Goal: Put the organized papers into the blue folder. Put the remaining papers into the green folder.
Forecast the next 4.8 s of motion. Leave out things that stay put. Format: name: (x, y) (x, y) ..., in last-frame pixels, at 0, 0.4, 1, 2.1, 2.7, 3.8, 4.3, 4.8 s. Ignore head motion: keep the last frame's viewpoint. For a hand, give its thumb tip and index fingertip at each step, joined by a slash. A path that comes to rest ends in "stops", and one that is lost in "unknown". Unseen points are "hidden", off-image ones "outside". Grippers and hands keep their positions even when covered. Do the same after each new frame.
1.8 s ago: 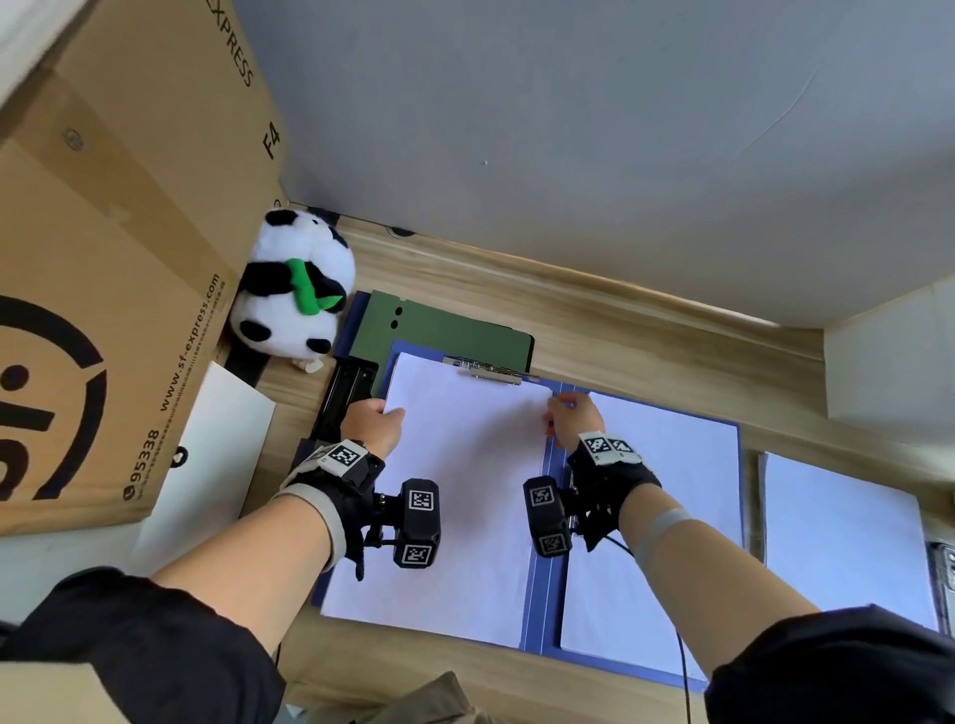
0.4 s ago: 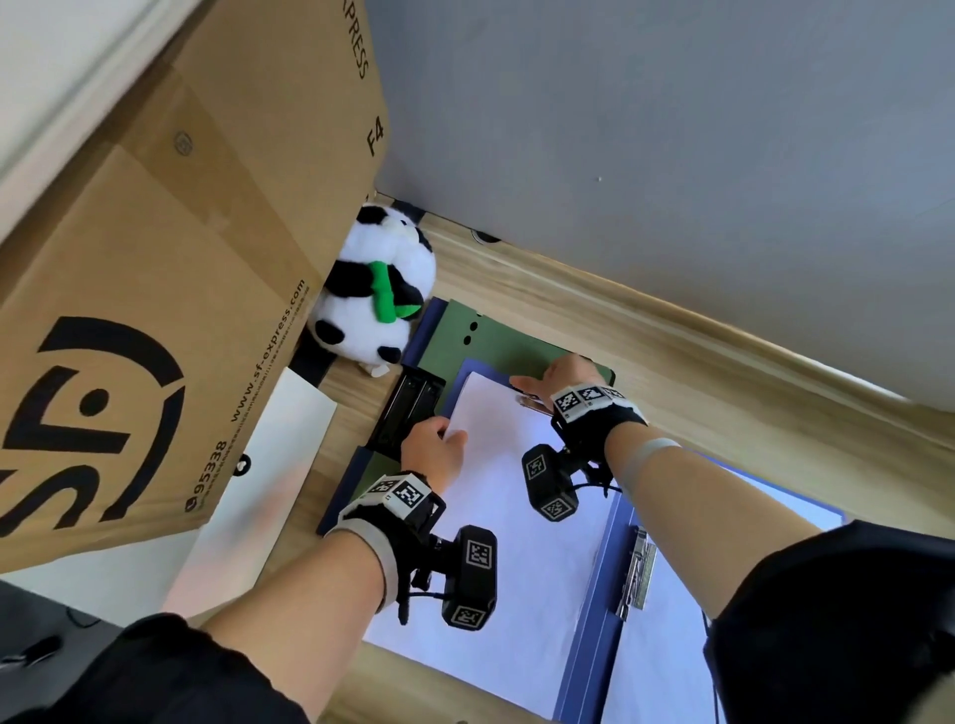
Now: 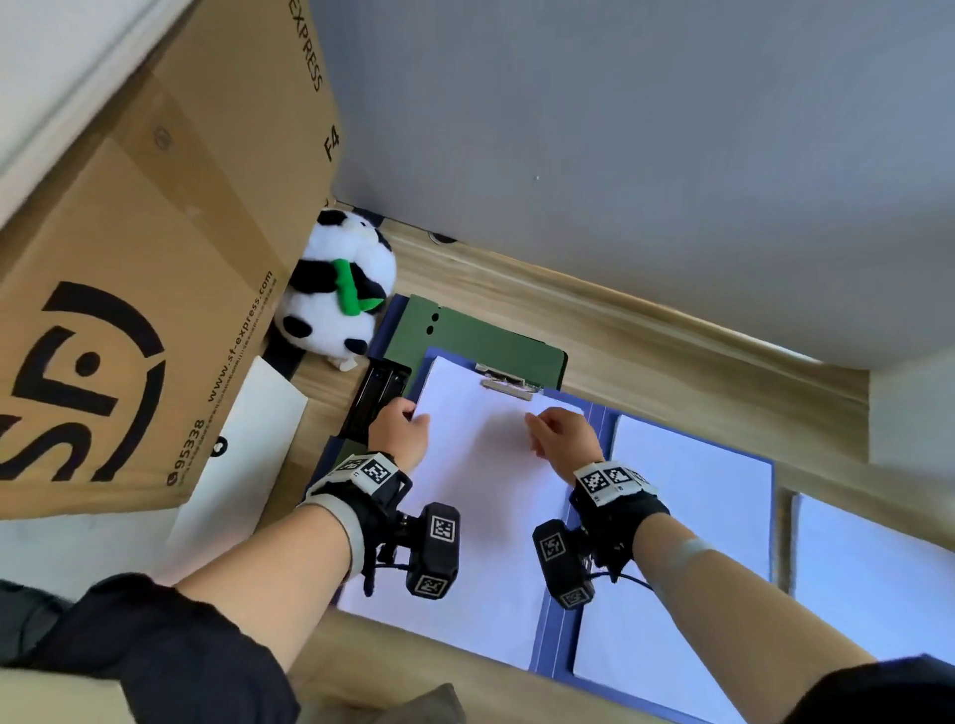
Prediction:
blue folder: (564, 620) (564, 620) (634, 681) outside (792, 655) (749, 450) (736, 441) (736, 441)
green folder with black interior: (470, 340) (470, 340) (470, 340) (470, 340) (470, 340) (470, 340) (470, 340) (455, 434)
left hand: (422, 417)/(417, 414) (366, 472)/(365, 493) (399, 526)/(367, 530) (748, 488)/(717, 536) (612, 556)/(602, 555) (607, 440)/(614, 433) (490, 450)/(499, 438) (364, 469)/(346, 450)
right hand: (527, 418)/(535, 445) (530, 541)/(526, 554) (545, 575)/(542, 587) (850, 569)/(794, 577) (768, 612)/(768, 622) (751, 483)/(761, 470) (645, 489)/(624, 481) (529, 521)/(528, 532)

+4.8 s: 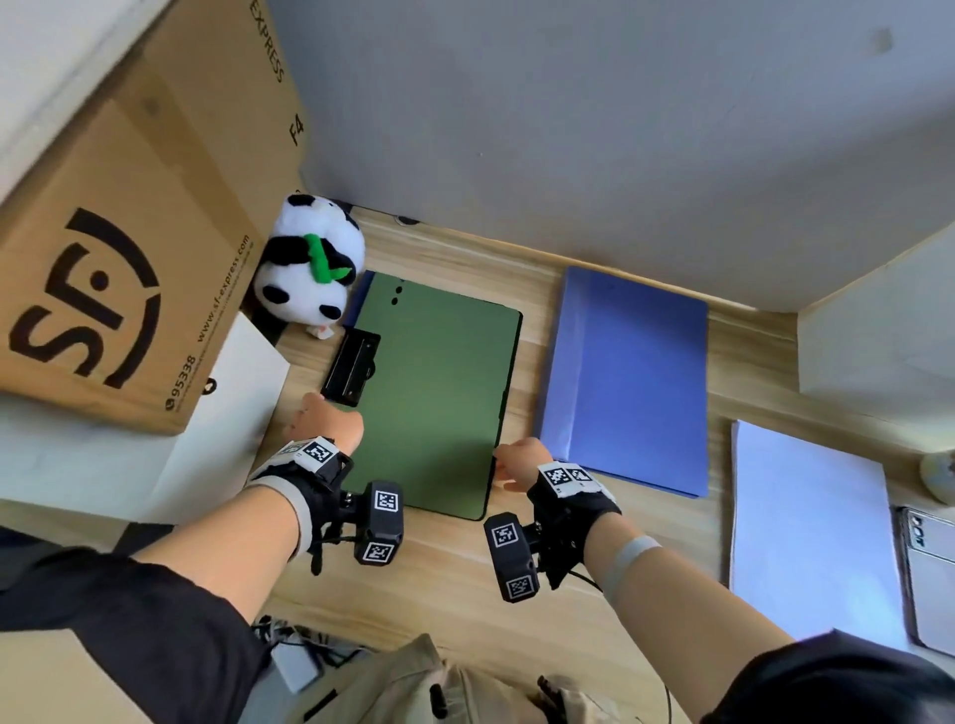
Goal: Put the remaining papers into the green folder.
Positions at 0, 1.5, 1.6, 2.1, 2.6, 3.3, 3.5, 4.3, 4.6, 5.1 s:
green folder with black interior: (428, 394) (646, 482) (644, 485) (685, 496) (593, 427) (564, 475) stops
stack of white papers: (813, 537) (813, 537) (813, 537) (813, 537) (813, 537) (813, 537) (813, 537) (813, 537) (822, 566) (826, 567)
left hand: (343, 420)/(327, 407) (574, 504)/(562, 485) (575, 508)/(562, 489) (593, 442)/(600, 439) (524, 375)/(523, 341) (524, 428)/(534, 424) (570, 470)/(577, 481) (692, 480)/(698, 485) (745, 518)/(762, 527) (768, 532)/(776, 530)
right hand: (494, 457)/(494, 465) (737, 550)/(736, 520) (731, 557)/(727, 533) (801, 497)/(781, 507) (555, 444)/(524, 452) (699, 540)/(684, 534) (747, 559)/(745, 542) (867, 564)/(863, 552) (881, 568)/(872, 562) (870, 578)/(864, 576)

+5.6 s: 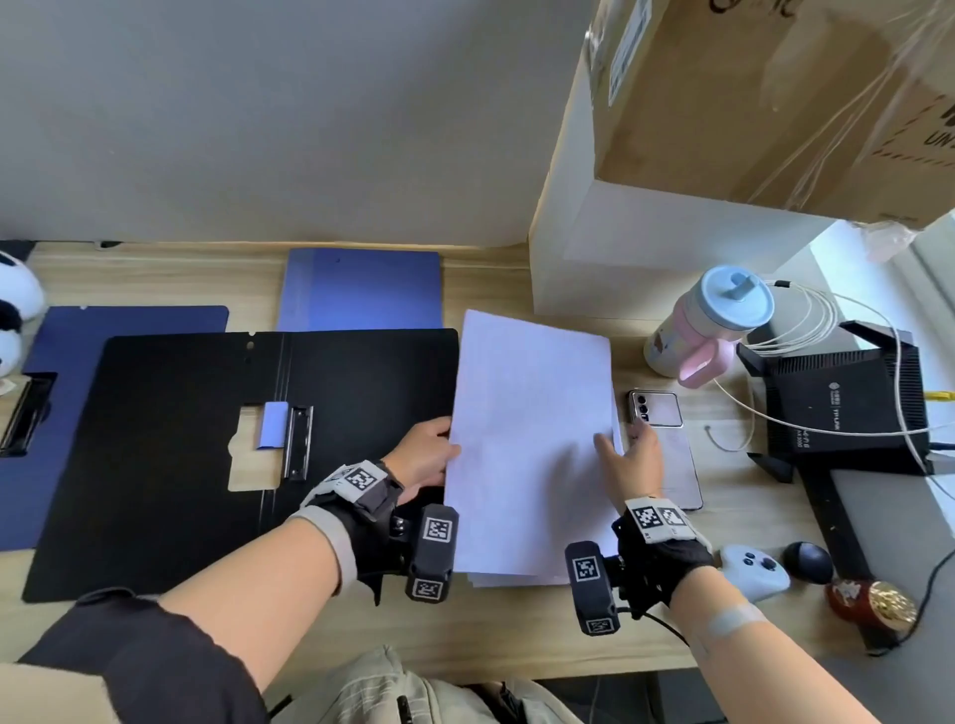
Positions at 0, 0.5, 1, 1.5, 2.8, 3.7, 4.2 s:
green folder with black interior: (272, 455) (272, 455) (272, 455) (253, 448) (254, 440) (249, 459) (197, 448)
stack of white papers: (533, 448) (389, 359) (387, 385) (409, 440) (393, 449) (293, 334) (293, 334)
left hand: (460, 452)/(480, 426) (342, 395)/(337, 361) (329, 394)/(335, 386) (288, 442)/(285, 457) (306, 442)/(289, 458) (97, 460)/(112, 462) (46, 439)/(45, 449)
right hand: (599, 436)/(631, 421) (437, 386)/(443, 384) (454, 407)/(444, 414) (472, 449)/(468, 458) (438, 449)/(457, 443) (247, 462)/(242, 461) (207, 463)/(204, 465)

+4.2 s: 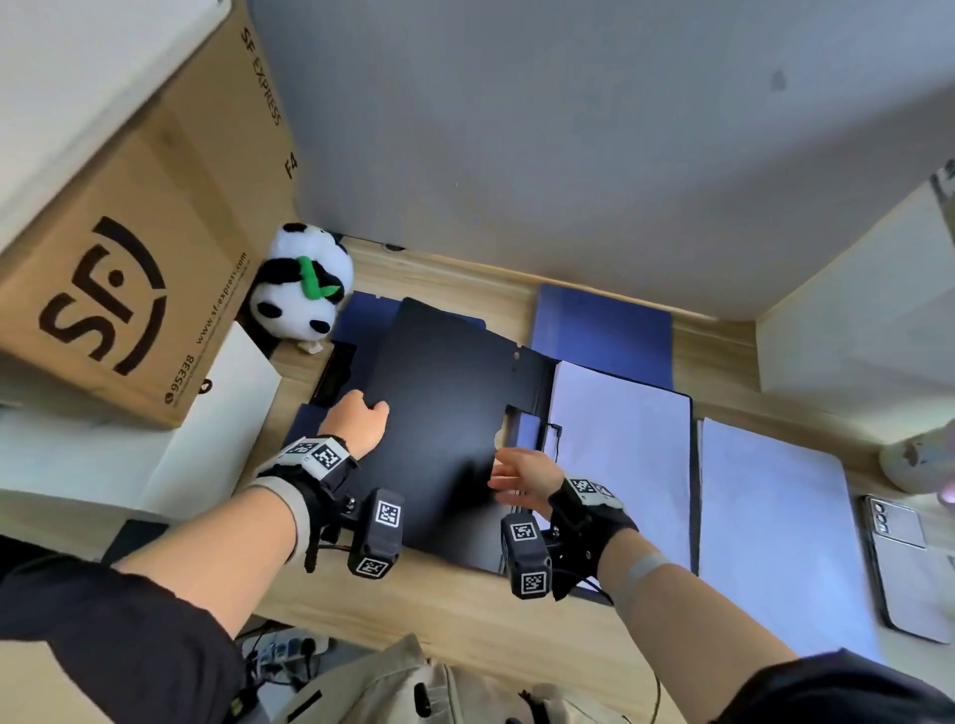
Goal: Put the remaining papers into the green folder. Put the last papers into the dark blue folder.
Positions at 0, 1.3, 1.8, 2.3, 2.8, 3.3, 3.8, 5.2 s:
green folder with black interior: (477, 440) (622, 487) (614, 391) (606, 376) (609, 321) stops
dark blue folder with black interior: (363, 336) (363, 336) (363, 336) (363, 336) (363, 336) (363, 336) (398, 396) (645, 466)
left hand: (380, 402)/(364, 409) (536, 511)/(523, 490) (546, 411)/(535, 396) (539, 391)/(525, 382) (500, 398)/(491, 383) (362, 439)/(349, 422) (340, 435)/(295, 429) (550, 488)/(531, 495)
right hand: (495, 457)/(492, 459) (688, 496)/(679, 514) (690, 447)/(676, 438) (668, 428)/(667, 417) (668, 424)/(665, 415) (485, 467)/(479, 472) (458, 475)/(455, 479) (706, 516)/(706, 492)

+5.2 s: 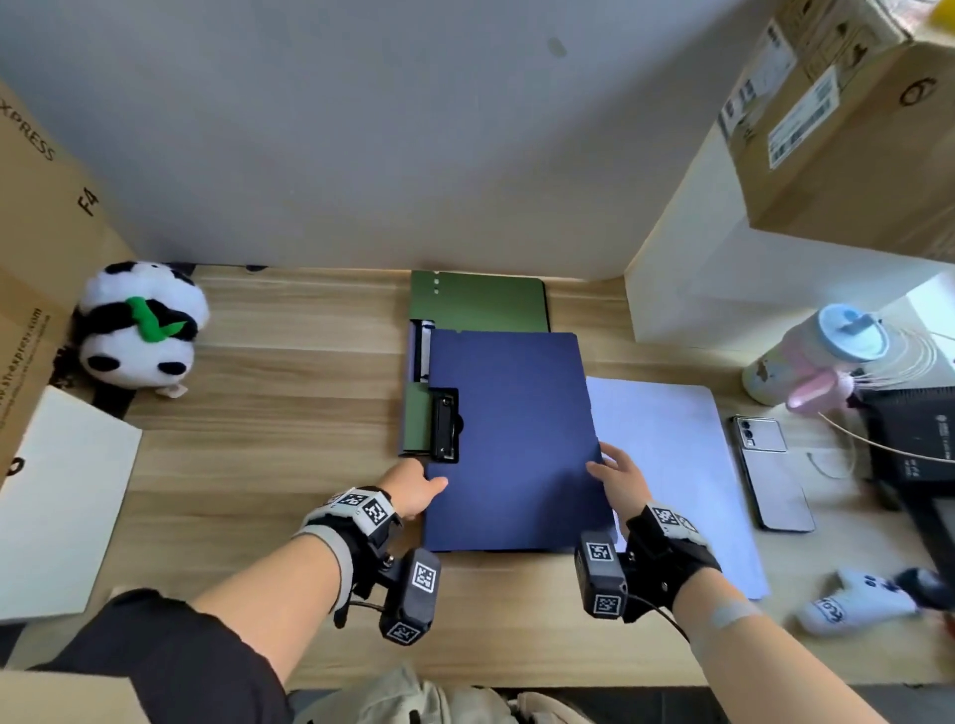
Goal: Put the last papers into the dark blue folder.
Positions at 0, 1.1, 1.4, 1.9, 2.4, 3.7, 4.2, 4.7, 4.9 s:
dark blue folder with black interior: (512, 440) (420, 433) (423, 440) (410, 443) (392, 432) stops
stack of white papers: (675, 478) (675, 478) (675, 478) (675, 478) (675, 478) (619, 422) (578, 384) (565, 378) (549, 414)
left hand: (442, 480)/(420, 492) (271, 395)/(291, 355) (337, 412)/(340, 391) (393, 460)/(395, 459) (516, 439)/(527, 447) (565, 435)/(575, 410) (531, 396)/(529, 369) (513, 390)/(510, 386) (498, 415)/(500, 404)
right hand: (589, 471)/(590, 448) (465, 429)/(452, 431) (563, 453)/(563, 439) (574, 480)/(571, 468) (696, 485)/(704, 476) (671, 436)/(672, 444) (611, 401)/(616, 369) (602, 417)/(600, 408) (599, 421)/(600, 429)

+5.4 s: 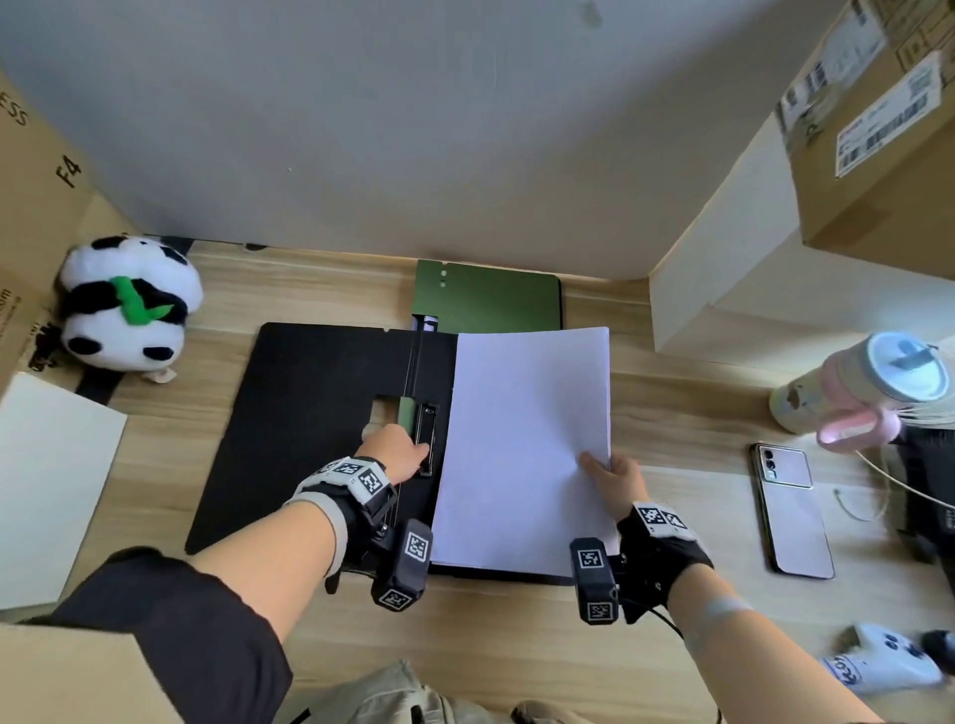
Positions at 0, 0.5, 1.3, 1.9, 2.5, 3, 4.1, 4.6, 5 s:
dark blue folder with black interior: (395, 440) (403, 437) (407, 442) (404, 440) (404, 440) (421, 451) (407, 461) (533, 469) (526, 463)
stack of white papers: (525, 451) (529, 452) (534, 451) (515, 447) (517, 447) (470, 485) stops
left hand: (421, 441)/(401, 463) (450, 441)/(429, 452) (443, 440)/(426, 462) (443, 440)/(428, 462) (452, 443)/(434, 457) (299, 443)/(302, 445) (394, 350)/(375, 393) (443, 455)/(429, 483) (452, 524)/(463, 508)
right hand: (582, 457)/(582, 473) (580, 459)/(580, 474) (581, 465)/(578, 469) (568, 459)/(574, 474) (569, 449)/(573, 461) (445, 454)/(435, 458) (466, 411)/(451, 414) (633, 473)/(624, 485) (618, 510)/(613, 519)

